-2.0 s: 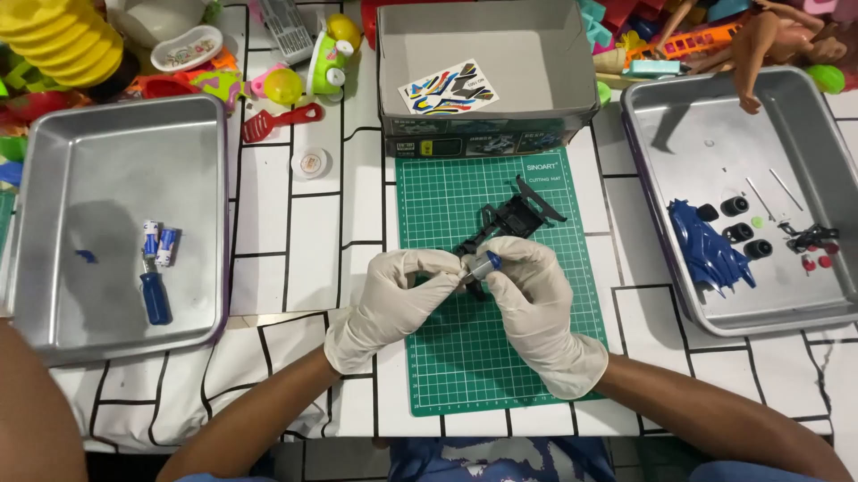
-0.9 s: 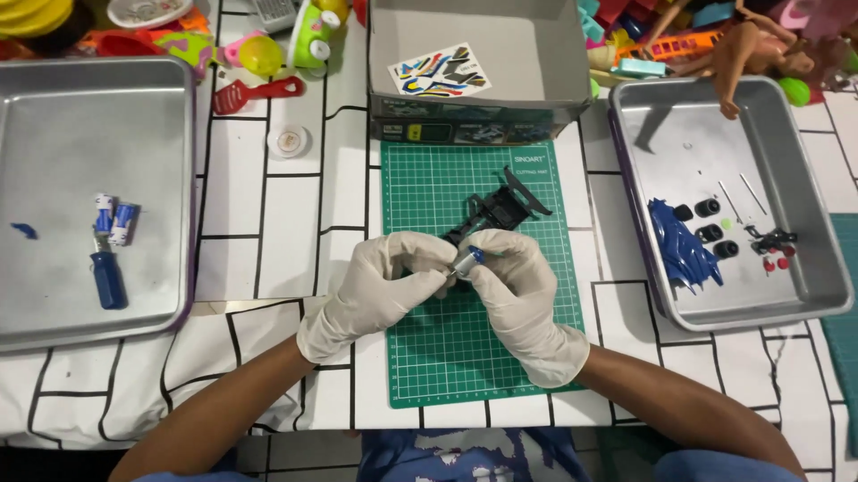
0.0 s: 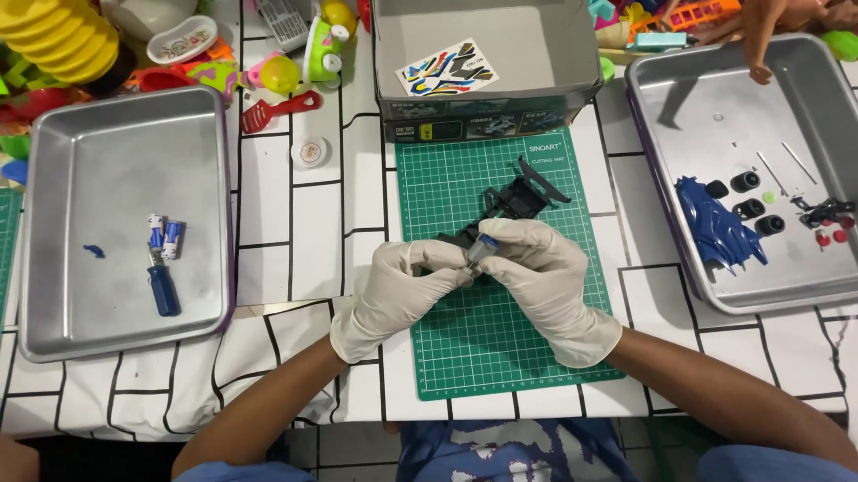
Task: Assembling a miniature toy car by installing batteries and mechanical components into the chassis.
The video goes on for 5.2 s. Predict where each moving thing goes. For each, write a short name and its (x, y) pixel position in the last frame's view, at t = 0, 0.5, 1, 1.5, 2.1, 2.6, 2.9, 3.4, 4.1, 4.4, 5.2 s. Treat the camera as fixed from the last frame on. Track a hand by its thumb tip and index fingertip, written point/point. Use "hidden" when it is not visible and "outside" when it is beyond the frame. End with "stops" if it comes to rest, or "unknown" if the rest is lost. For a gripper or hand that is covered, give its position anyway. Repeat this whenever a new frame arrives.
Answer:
left hand: (486, 277)/(483, 253) (491, 272)/(479, 241) (491, 276)/(470, 236) (496, 289)/(470, 234) (493, 287)/(473, 240) (489, 283)/(472, 241) (485, 275)/(467, 239) (493, 269)/(476, 238) (484, 279)/(475, 222) (486, 285)/(476, 230) (479, 279)/(470, 237)
right hand: (475, 255)/(488, 219) (477, 260)/(483, 226) (482, 253)/(487, 226) (480, 253)/(486, 223) (478, 251)/(482, 231) (474, 254)/(479, 231) (479, 257)/(483, 231) (479, 245)/(485, 219) (470, 264)/(463, 231) (475, 264)/(467, 234) (465, 265)/(467, 237)

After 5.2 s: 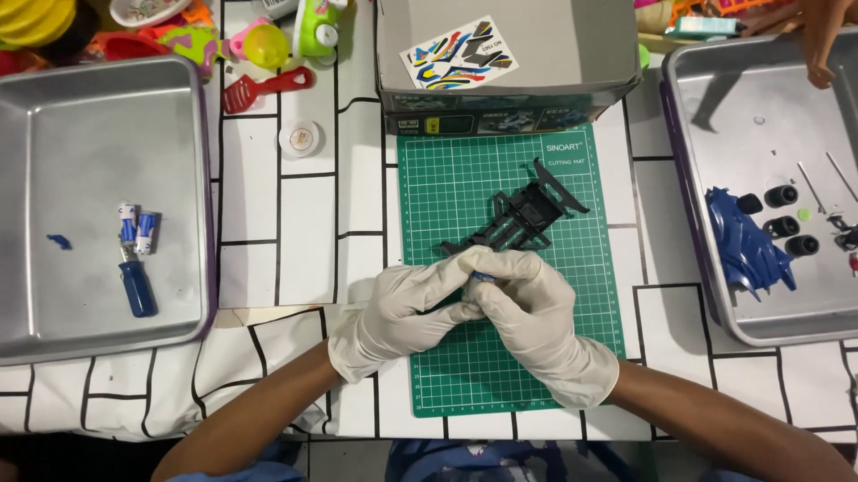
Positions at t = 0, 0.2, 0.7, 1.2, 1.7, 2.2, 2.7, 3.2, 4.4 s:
small silver motor with blue end cap: (480, 280) (485, 280) (481, 278) (491, 298) (595, 280) (619, 255) stops
black toy car chassis: (513, 224) (513, 224) (513, 224) (513, 224) (510, 234) (518, 258) (517, 264) (506, 270) (506, 270)
left hand: (484, 303)/(476, 257) (484, 301)/(483, 258) (484, 270)/(476, 259) (498, 301)/(493, 291) (490, 312)/(478, 238) (490, 350)/(510, 292) (486, 340)/(521, 295) (494, 342)/(510, 305) (499, 359)/(515, 312)
right hand: (469, 284)/(473, 255) (472, 284)/(474, 257) (469, 312)/(489, 264) (489, 306)/(502, 293) (576, 281)/(579, 268) (608, 262)/(613, 250) (620, 272)/(638, 246) (828, 210)/(821, 201) (842, 183)/(821, 174)

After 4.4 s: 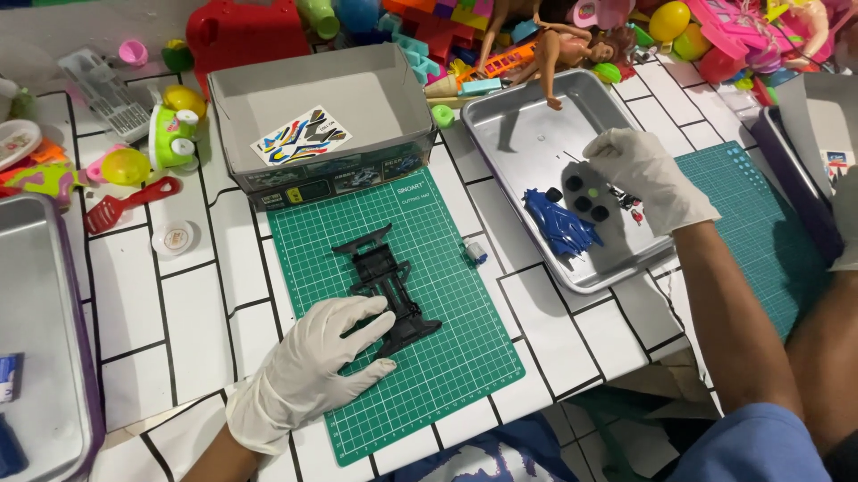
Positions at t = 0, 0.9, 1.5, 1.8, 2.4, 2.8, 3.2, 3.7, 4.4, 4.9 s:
small black plastic chassis cover: (627, 201) (614, 153) (583, 165) (587, 168) (631, 190) (618, 200) stops
left hand: (393, 362)/(392, 316) (392, 360)/(390, 320) (360, 328)/(348, 303) (365, 327)/(353, 303) (373, 331)/(365, 304) (375, 331)/(367, 304) (374, 332)/(367, 305) (373, 332)/(367, 307) (379, 315)/(372, 295) (385, 286)/(383, 289)
right hand: (599, 161)/(586, 159) (608, 165)/(608, 156) (585, 172)/(582, 159) (589, 179)/(581, 166) (646, 208)/(628, 186) (648, 167)/(647, 165) (630, 197)/(628, 180) (624, 198)/(624, 190) (601, 180)/(616, 164) (388, 266)/(388, 270)

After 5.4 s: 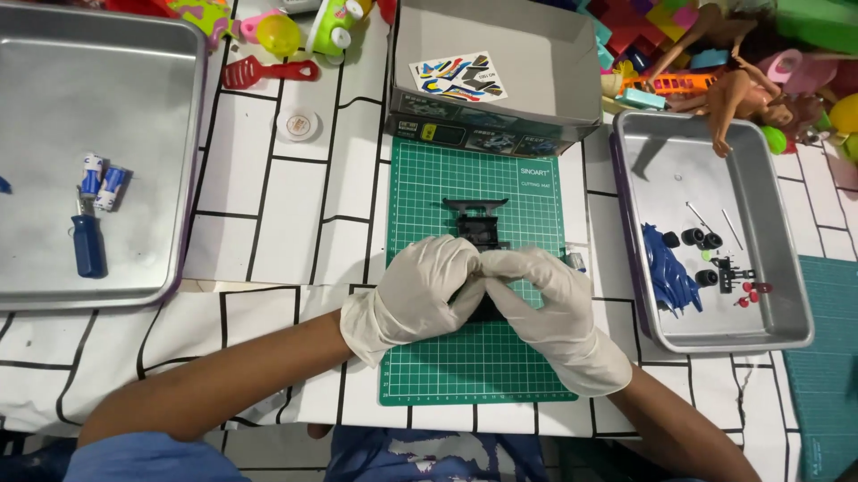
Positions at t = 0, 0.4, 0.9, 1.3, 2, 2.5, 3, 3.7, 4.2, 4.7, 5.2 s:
left hand: (482, 271)/(475, 278) (486, 263)/(494, 252) (486, 268)/(490, 232) (497, 325)/(475, 194) (492, 325)/(481, 194) (494, 324)/(486, 198) (490, 324)/(486, 200) (493, 326)/(483, 198) (485, 329)/(480, 197) (479, 322)/(471, 196) (481, 320)/(475, 196)
right hand: (485, 272)/(486, 253) (483, 271)/(492, 251) (509, 257)/(509, 225) (501, 231)/(488, 203) (484, 241)/(471, 219) (484, 243)/(468, 225) (482, 250)/(467, 234) (516, 234)/(492, 230) (531, 233)/(504, 227) (783, 257)/(755, 252) (770, 292)/(746, 268)

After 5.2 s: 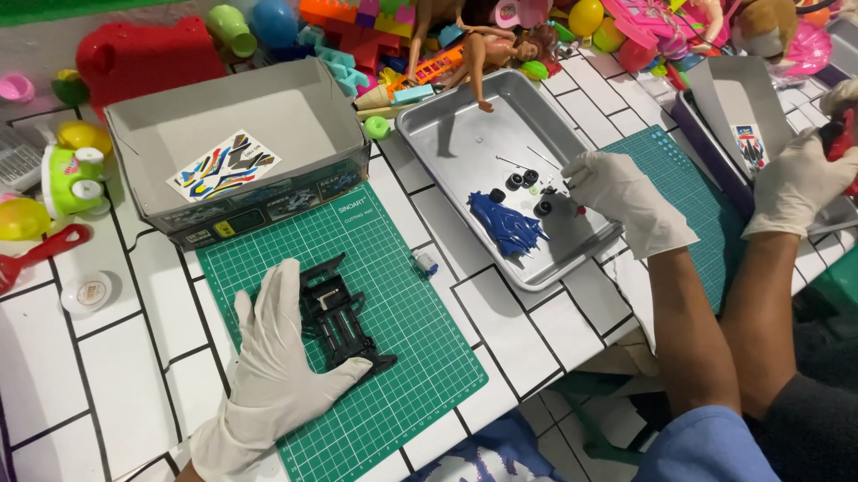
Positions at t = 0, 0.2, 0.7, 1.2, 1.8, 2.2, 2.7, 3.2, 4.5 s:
small metal contact clip: hidden hidden (545, 180) (384, 249) (333, 293) (334, 297) (329, 302) hidden (347, 299)
right hand: (587, 194)/(563, 183) (581, 175)/(559, 178) (562, 171)/(540, 168) (391, 268)/(374, 242) (349, 297)/(324, 290) (342, 304)/(324, 294) (340, 307)/(318, 295) (348, 307)/(313, 296) (352, 280)/(322, 275)

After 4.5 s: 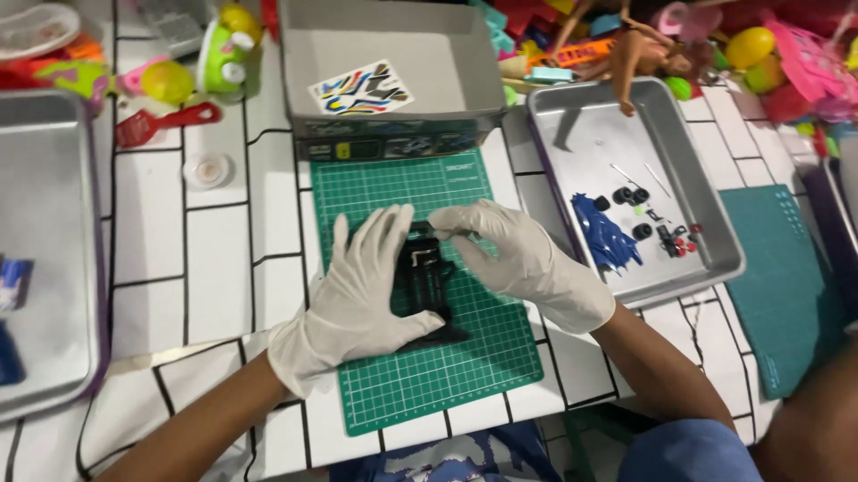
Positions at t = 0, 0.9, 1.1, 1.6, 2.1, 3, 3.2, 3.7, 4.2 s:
small silver motor with blue end cap: hidden (524, 245) (516, 244) (480, 254) (470, 251) (468, 243) (427, 254) (423, 254) (420, 257)
left hand: (439, 328)/(409, 205) (424, 285)/(395, 201) (430, 289)/(392, 200) (429, 283)/(385, 195) (431, 280)/(382, 195) (442, 310)/(400, 203) (437, 312)/(411, 219) (433, 308)/(412, 221) (420, 305)/(411, 221)
right hand: (455, 237)/(433, 223) (513, 263)/(520, 225) (506, 265)/(515, 236) (479, 274)/(468, 236) (483, 249)/(468, 235) (466, 255)/(465, 231) (434, 258)/(423, 242) (426, 260)/(423, 255) (433, 266)/(421, 256)

